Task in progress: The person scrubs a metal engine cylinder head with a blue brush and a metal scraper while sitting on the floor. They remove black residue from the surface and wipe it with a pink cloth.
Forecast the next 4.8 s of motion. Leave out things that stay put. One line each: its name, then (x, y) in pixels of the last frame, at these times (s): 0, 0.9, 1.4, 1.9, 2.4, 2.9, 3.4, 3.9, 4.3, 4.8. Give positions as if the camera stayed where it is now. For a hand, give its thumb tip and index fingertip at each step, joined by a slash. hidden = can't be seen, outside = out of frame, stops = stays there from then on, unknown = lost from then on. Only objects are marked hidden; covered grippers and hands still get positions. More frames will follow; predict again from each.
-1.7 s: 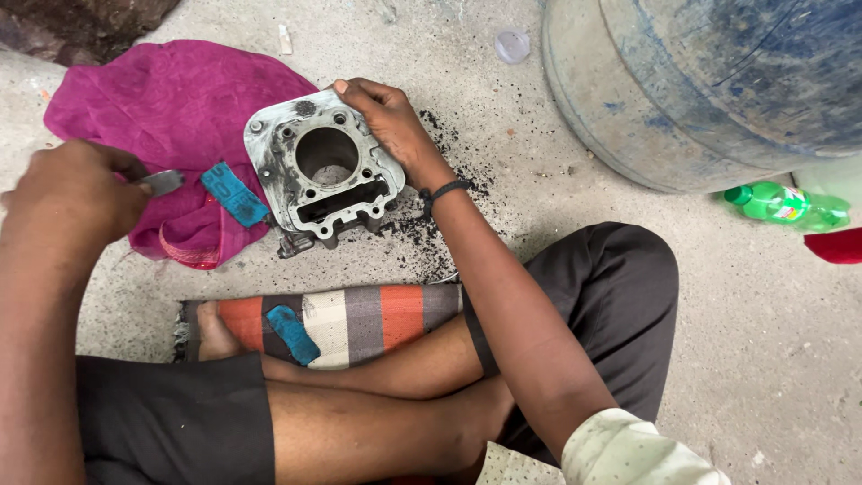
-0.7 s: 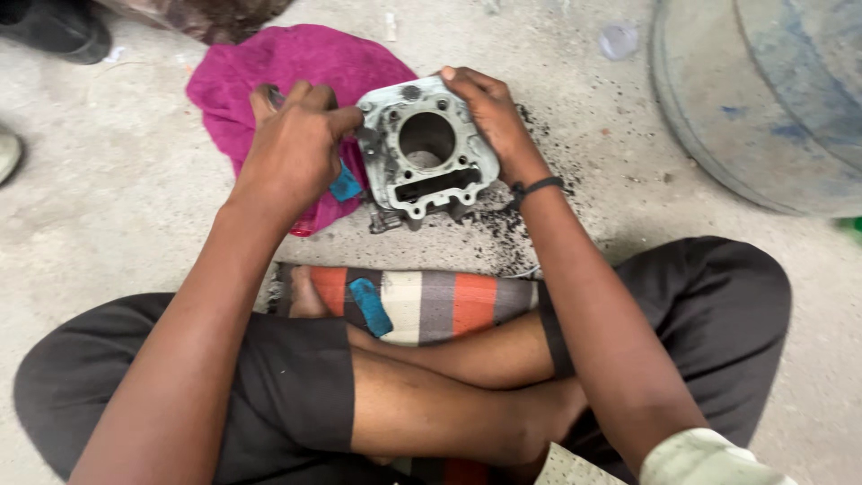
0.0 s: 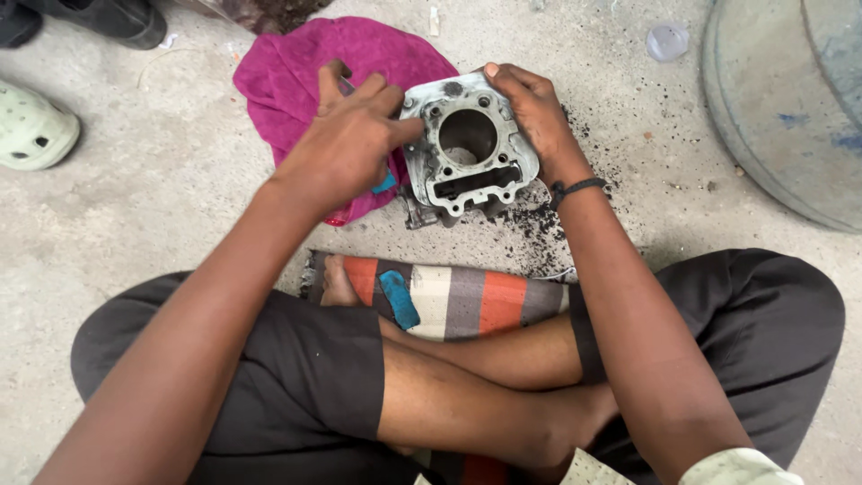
left hand: (355, 136)/(414, 128) (376, 131)/(411, 135) (372, 142)/(408, 140) (372, 136)/(405, 130) (363, 119)/(408, 122) (378, 145)/(413, 141) (382, 147)/(414, 137) (389, 145)/(415, 138) (388, 143)/(418, 124) (333, 131)/(346, 122)

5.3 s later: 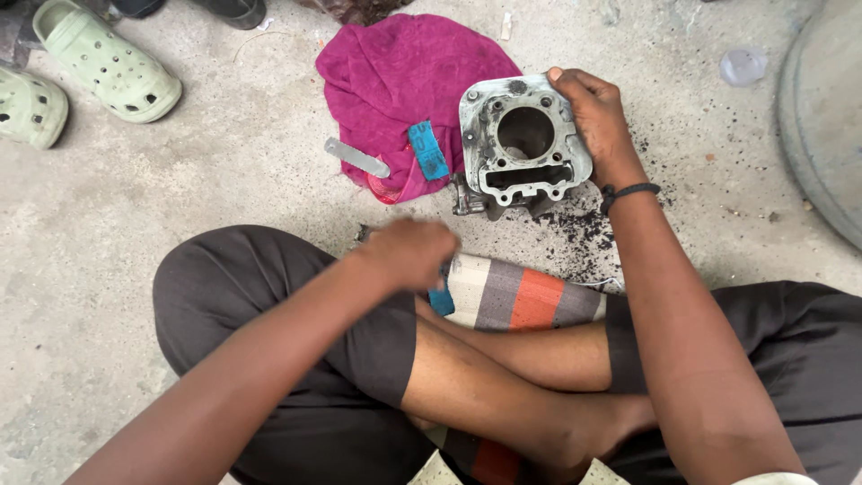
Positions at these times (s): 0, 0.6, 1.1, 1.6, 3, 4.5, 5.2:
blue scrubbing pad: (428, 150) (434, 147) (422, 105) (492, 137) (477, 135) (476, 171) (471, 157)
left hand: (434, 288)/(441, 261) (433, 152)/(410, 128) (415, 126)/(409, 102) (474, 161)/(481, 132) (470, 135)/(471, 112) (474, 145)/(472, 134) (468, 142)/(470, 136)

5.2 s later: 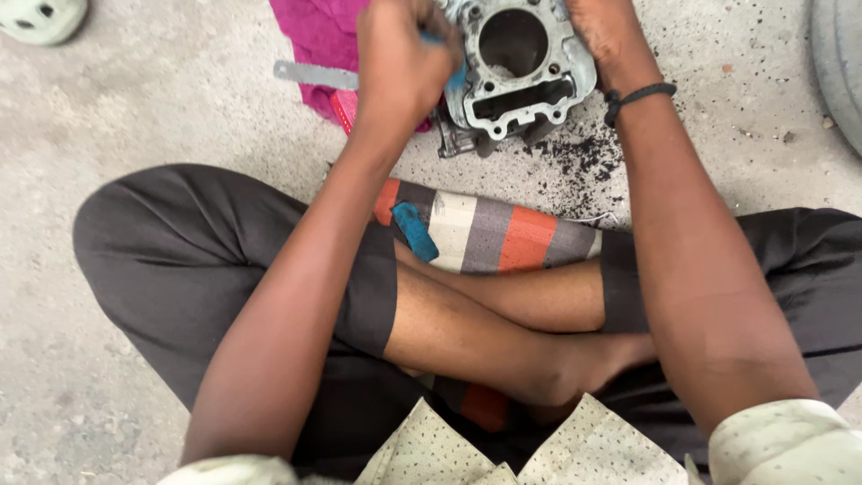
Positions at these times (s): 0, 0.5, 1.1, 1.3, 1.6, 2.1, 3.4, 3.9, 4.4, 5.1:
blue scrubbing pad: (451, 65) (446, 38) (430, 36) (450, 68) (452, 49) (441, 44) (443, 43) (436, 60) (442, 29) (432, 53)
left hand: (449, 52)/(452, 44) (448, 35)/(441, 24) (443, 32)/(437, 25) (449, 50)/(445, 42) (461, 53)/(449, 31) (455, 48)/(434, 54) (444, 53)/(437, 46) (444, 54)/(432, 49) (449, 33)/(440, 18) (441, 43)/(436, 31)
right hand: outside/(546, 6) outside outside outside outside outside outside outside outside outside

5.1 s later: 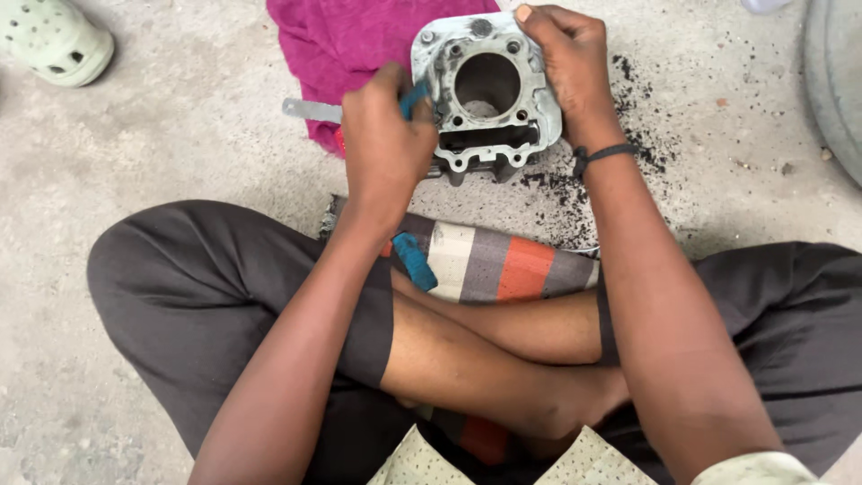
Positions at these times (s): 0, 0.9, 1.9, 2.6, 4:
metal engine cylinder head: (486, 94) (480, 100) (479, 94) (465, 87) (511, 90)
blue scrubbing pad: (414, 97) (375, 95) (400, 111) (377, 86) (424, 108)
left hand: (422, 88)/(417, 77) (396, 91)/(383, 114) (400, 99)/(390, 125) (386, 87)/(378, 119) (430, 86)/(412, 116)
right hand: (524, 14)/(515, 29) (512, 19)/(507, 41) (513, 15)/(507, 29) (498, 14)/(492, 15) outside/(537, 44)

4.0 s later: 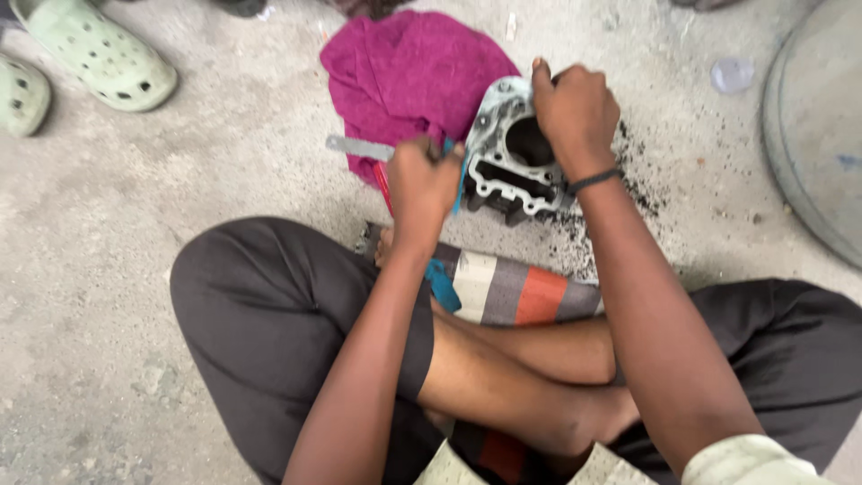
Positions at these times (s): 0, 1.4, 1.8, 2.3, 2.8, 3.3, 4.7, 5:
metal engine cylinder head: (525, 148) (518, 152) (520, 148) (519, 152) (523, 166) (522, 160) stops
blue scrubbing pad: (454, 159) (448, 137) (456, 138) (452, 128) (462, 141) (431, 186) (457, 155) (466, 149)
left hand: (461, 141)/(443, 165) (464, 138)/(446, 157) (466, 138)/(455, 156) (467, 116)/(451, 121) (480, 139)/(467, 134) (429, 185)/(432, 171) (462, 166)/(452, 160) (477, 148)/(472, 143)
right hand: (537, 63)/(548, 112) (511, 69)/(525, 112) (515, 65)/(527, 107) (510, 65)/(526, 104) (499, 76)/(521, 116) (496, 76)/(520, 110) (498, 79)/(518, 105) (495, 81)/(516, 102)

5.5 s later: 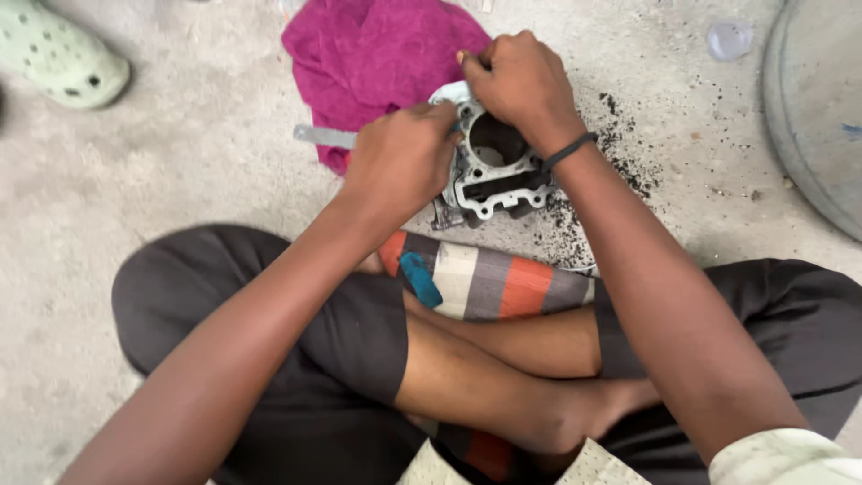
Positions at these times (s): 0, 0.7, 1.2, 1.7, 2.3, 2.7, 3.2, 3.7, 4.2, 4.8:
blue scrubbing pad: (455, 127) hidden hidden hidden hidden (431, 145) (443, 178) (450, 154) (441, 170) (454, 233)
left hand: (442, 143)/(436, 136) (387, 160)/(390, 153) (410, 178)/(418, 162) (408, 187)/(414, 168) (403, 155)/(397, 147) (436, 148)/(428, 145) (448, 186)/(441, 182) (460, 168)/(450, 167) (447, 178)/(437, 183) (447, 213)/(441, 225)
right hand: (464, 60)/(491, 83) (457, 61)/(484, 79) (464, 61)/(486, 76) (461, 63)/(482, 76) (458, 61)/(481, 72) (460, 67)/(484, 71) (464, 67)/(483, 68) (466, 67)/(485, 67) (464, 65)/(488, 72) (472, 64)/(490, 73)

